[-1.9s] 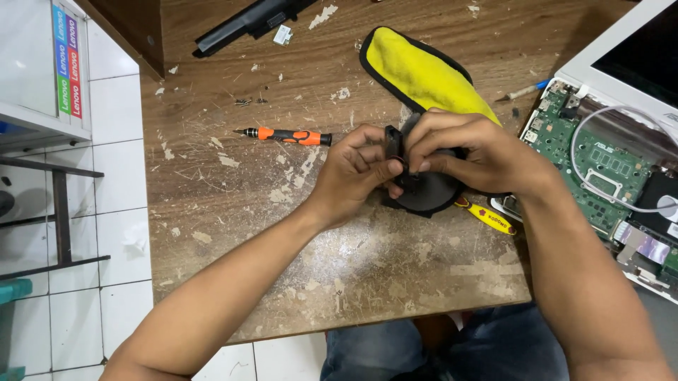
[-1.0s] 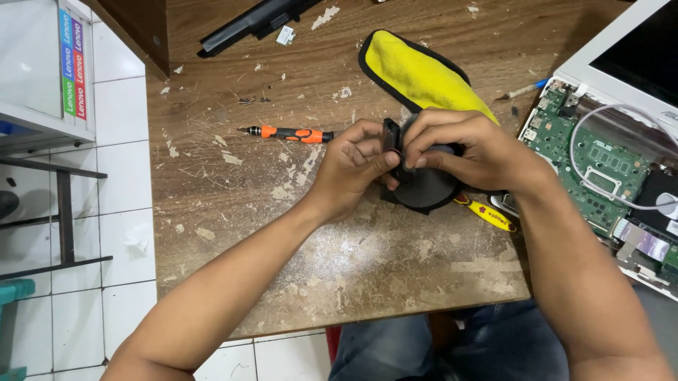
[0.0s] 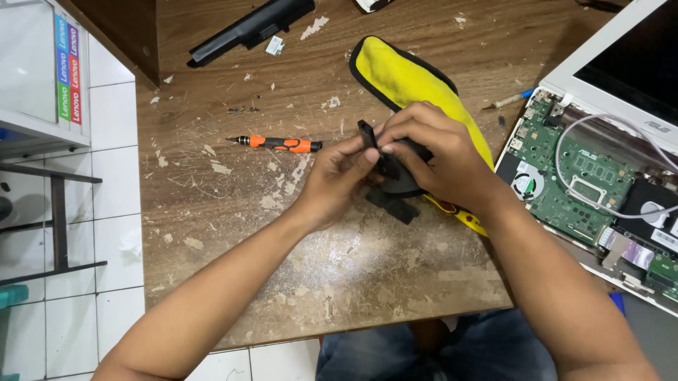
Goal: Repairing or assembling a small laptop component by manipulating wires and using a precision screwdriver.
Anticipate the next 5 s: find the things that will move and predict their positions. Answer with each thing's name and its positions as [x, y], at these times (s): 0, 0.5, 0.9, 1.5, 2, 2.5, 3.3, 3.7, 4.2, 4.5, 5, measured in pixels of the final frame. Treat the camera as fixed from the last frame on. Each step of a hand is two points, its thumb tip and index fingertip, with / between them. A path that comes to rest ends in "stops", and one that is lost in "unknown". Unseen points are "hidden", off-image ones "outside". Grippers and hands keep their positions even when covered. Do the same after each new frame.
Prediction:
small black laptop speaker module: [372, 144] [375, 142] [379, 143] [378, 132] [377, 134] [370, 136] [380, 142] stops
left hand: [378, 146]/[386, 128] [366, 146]/[364, 112] [373, 148]/[382, 129] [379, 154]/[368, 99] [382, 164]/[365, 104] [379, 159]/[354, 109] [388, 169]/[368, 114] stops
right hand: [380, 145]/[377, 143] [383, 150]/[375, 147] [383, 147]/[381, 143] [403, 131]/[399, 109] [393, 152]/[386, 152] [392, 153]/[402, 148] [395, 144]/[413, 145] [396, 147]/[413, 149] [396, 155]/[417, 157] [396, 158]/[418, 158] [394, 153]/[420, 158]

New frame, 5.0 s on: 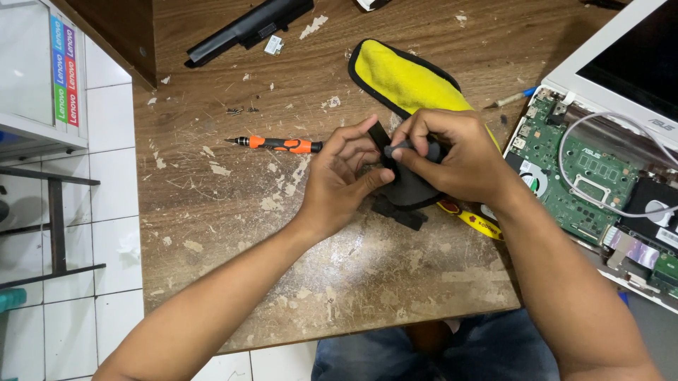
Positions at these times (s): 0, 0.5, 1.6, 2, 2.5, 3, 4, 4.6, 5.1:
small black laptop speaker module: [381, 144] [380, 143] [384, 145] [380, 145] [379, 143] [378, 141] [383, 146] [388, 150] [395, 158]
left hand: [391, 174]/[372, 117] [391, 172]/[370, 116] [391, 177]/[372, 120] [393, 177]/[370, 122] [391, 175]/[370, 122] [389, 171]/[368, 118] [393, 177]/[373, 123] [399, 181]/[385, 121] [400, 188]/[396, 130]
right hand: [395, 154]/[422, 158] [397, 156]/[422, 158] [397, 156]/[425, 161] [397, 157]/[426, 159] [396, 155]/[428, 160] [397, 157]/[430, 159] [396, 157]/[434, 161] [395, 143]/[430, 156] [394, 137]/[433, 155]

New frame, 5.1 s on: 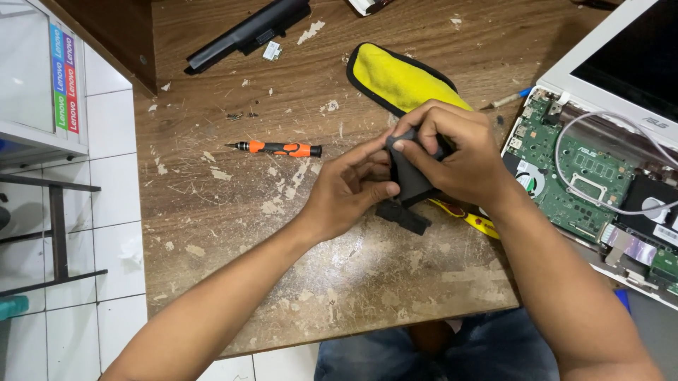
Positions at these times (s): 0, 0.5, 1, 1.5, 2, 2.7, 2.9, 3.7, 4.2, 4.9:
small black laptop speaker module: [393, 161] [387, 161] [386, 156] [379, 146] [377, 145] [384, 151] [383, 152] [376, 146] stops
yellow and gray microfiber cloth: [417, 99] [424, 109] [427, 108] [433, 105] stops
left hand: [399, 190]/[394, 133] [388, 165]/[393, 120] [385, 162]/[390, 118] [375, 159]/[372, 115] [374, 158]/[366, 114] [380, 164]/[375, 120] [384, 166]/[377, 119] [379, 159]/[368, 115] [377, 159]/[367, 116] [374, 156]/[362, 113]
right hand: [392, 140]/[431, 158] [389, 160]/[425, 175] [390, 153]/[422, 170] [388, 166]/[420, 175] [390, 166]/[419, 174] [391, 157]/[421, 169] [392, 160]/[424, 173] [392, 169]/[423, 175] stops

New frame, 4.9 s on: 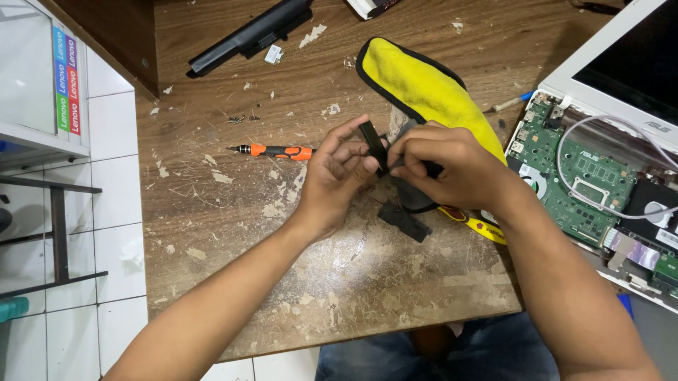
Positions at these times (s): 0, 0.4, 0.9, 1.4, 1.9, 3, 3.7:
small black laptop speaker module: [374, 147] [372, 146] [382, 153] [394, 166] [389, 158] [391, 158] [372, 143]
yellow and gray microfiber cloth: [435, 108] [435, 107] [435, 108] [434, 97] [441, 92] [444, 97] [446, 103]
left hand: [376, 159]/[364, 116] [372, 157]/[360, 116] [379, 168]/[371, 121] [396, 187]/[393, 139] [379, 166]/[387, 128] [387, 169]/[389, 134] [371, 153]/[359, 104]
right hand: [392, 171]/[423, 182] [390, 171]/[423, 181] [392, 165]/[425, 176] [397, 134]/[432, 159] [401, 130]/[429, 153] [399, 140]/[424, 160] [388, 169]/[416, 179]

